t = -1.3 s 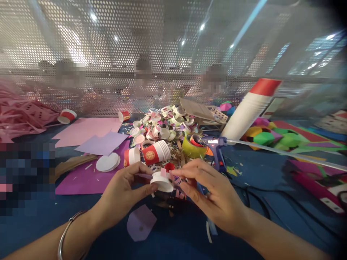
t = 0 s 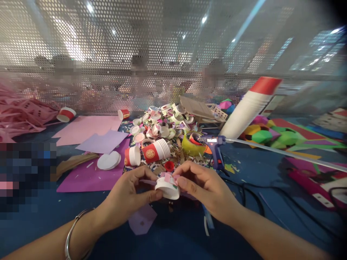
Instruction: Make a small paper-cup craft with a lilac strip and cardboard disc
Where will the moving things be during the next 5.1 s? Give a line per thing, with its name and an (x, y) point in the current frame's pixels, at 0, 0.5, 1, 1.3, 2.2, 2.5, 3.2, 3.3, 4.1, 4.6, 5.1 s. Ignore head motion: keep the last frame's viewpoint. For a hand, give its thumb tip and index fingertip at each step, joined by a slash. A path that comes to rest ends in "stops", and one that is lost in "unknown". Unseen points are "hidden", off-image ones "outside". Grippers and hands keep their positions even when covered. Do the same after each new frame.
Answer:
white paper-cup craft with lilac strip: (168, 188) (167, 190) (168, 190) (168, 190) (165, 183) (162, 176) (160, 178) (153, 170) (159, 184) (159, 189) (160, 197)
left hand: (166, 193)/(157, 187) (164, 193)/(159, 186) (164, 193)/(159, 187) (165, 194)/(161, 188) (164, 189)/(153, 182) (160, 183)/(151, 177) (161, 185)/(153, 164) (157, 177)/(150, 160) (167, 194)/(158, 167) (167, 202)/(162, 177) (157, 202)/(156, 193)
right hand: (177, 179)/(174, 179) (177, 181)/(175, 182) (177, 180)/(180, 186) (177, 178)/(181, 188) (196, 163)/(198, 180) (184, 171)/(183, 177) (180, 172)/(179, 173) (184, 168)/(181, 165) (170, 195)/(168, 181) (170, 202)/(166, 190) (171, 204)/(169, 195)

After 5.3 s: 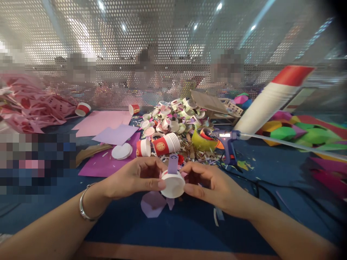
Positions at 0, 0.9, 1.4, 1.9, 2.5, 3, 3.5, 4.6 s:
white paper-cup craft with lilac strip: (172, 183) (171, 164) (171, 162) (170, 159) (170, 159) (167, 164) (154, 182) (145, 178)
blue marker pen: (219, 214) (219, 214) (219, 214) (219, 214) (219, 214) (219, 214) (219, 214) (204, 170)
left hand: (168, 184)/(166, 178) (164, 165)/(165, 164) (164, 163)/(160, 161) (165, 161)/(162, 161) (165, 162)/(162, 162) (161, 161)/(160, 164) (154, 181)/(150, 183) (150, 194)/(149, 172)
right hand: (184, 187)/(179, 181) (181, 177)/(184, 182) (179, 182)/(185, 188) (179, 181)/(187, 189) (179, 183)/(187, 190) (183, 176)/(188, 184) (202, 174)/(201, 177) (206, 171)/(202, 164)

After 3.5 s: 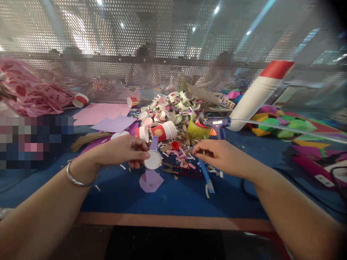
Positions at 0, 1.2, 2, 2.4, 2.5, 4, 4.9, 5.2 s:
white paper-cup craft with lilac strip: (153, 160) (145, 158) (147, 160) stops
blue marker pen: (206, 175) (198, 146) (163, 141) (158, 146) (157, 148) (147, 139) (153, 141) (154, 141)
left hand: (153, 158)/(149, 161) (149, 172)/(147, 154) (143, 169)/(146, 156) (144, 168)/(145, 152) (144, 169)/(145, 151) (145, 172)/(145, 152) stops
right hand: (197, 155)/(195, 158) (200, 151)/(197, 145) (161, 151)/(161, 148) (158, 154)/(153, 149) (158, 155)/(152, 150) (149, 146)/(148, 149) (155, 149)/(151, 148) (154, 149)/(151, 149)

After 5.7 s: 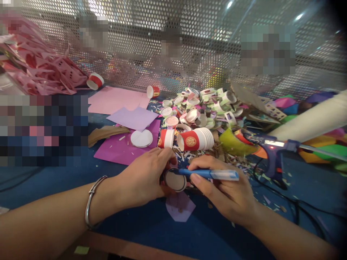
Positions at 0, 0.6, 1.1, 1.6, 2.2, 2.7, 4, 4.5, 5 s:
blue marker pen: (208, 174) (209, 176) (209, 181) (213, 177) (213, 173) (208, 174) (210, 172) (214, 179) (214, 179)
right hand: (195, 173)/(190, 171) (196, 176)/(193, 175) (197, 182)/(193, 184) (202, 179)/(199, 180) (201, 173)/(199, 175) (197, 174)/(193, 175) (198, 172)/(194, 173) (202, 178)/(198, 181) (201, 179)/(197, 180)

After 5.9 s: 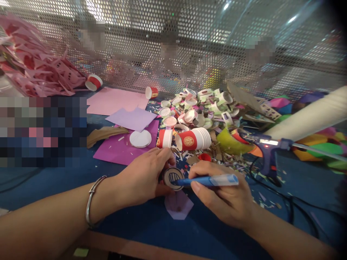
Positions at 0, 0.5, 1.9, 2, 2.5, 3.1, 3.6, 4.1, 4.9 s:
blue marker pen: (206, 181) (205, 176) (210, 182) (207, 182) (214, 179) (210, 175) (211, 173) (207, 176) (200, 177)
right hand: (196, 180)/(192, 183) (194, 174)/(190, 176) (198, 180)/(194, 182) (195, 180)/(192, 183) (203, 177)/(198, 180) (199, 174)/(195, 174) (198, 170)/(196, 170) (195, 175)/(192, 175) (190, 178)/(185, 176)

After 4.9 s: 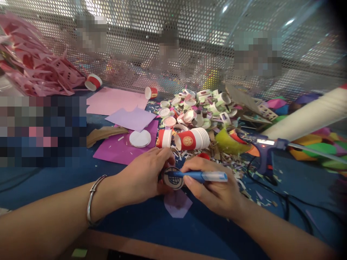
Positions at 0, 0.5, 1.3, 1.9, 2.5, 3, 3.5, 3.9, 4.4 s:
blue marker pen: (198, 176) (202, 178) (206, 173) (210, 167) (209, 170) (209, 170) (211, 172) (211, 172) (209, 169)
right hand: (189, 177)/(184, 175) (192, 177)/(188, 180) (195, 174)/(193, 177) (200, 169)/(197, 174) (199, 170)/(197, 176) (199, 169)/(197, 175) (199, 171)/(197, 174) (199, 170)/(197, 173) (195, 168)/(192, 167)

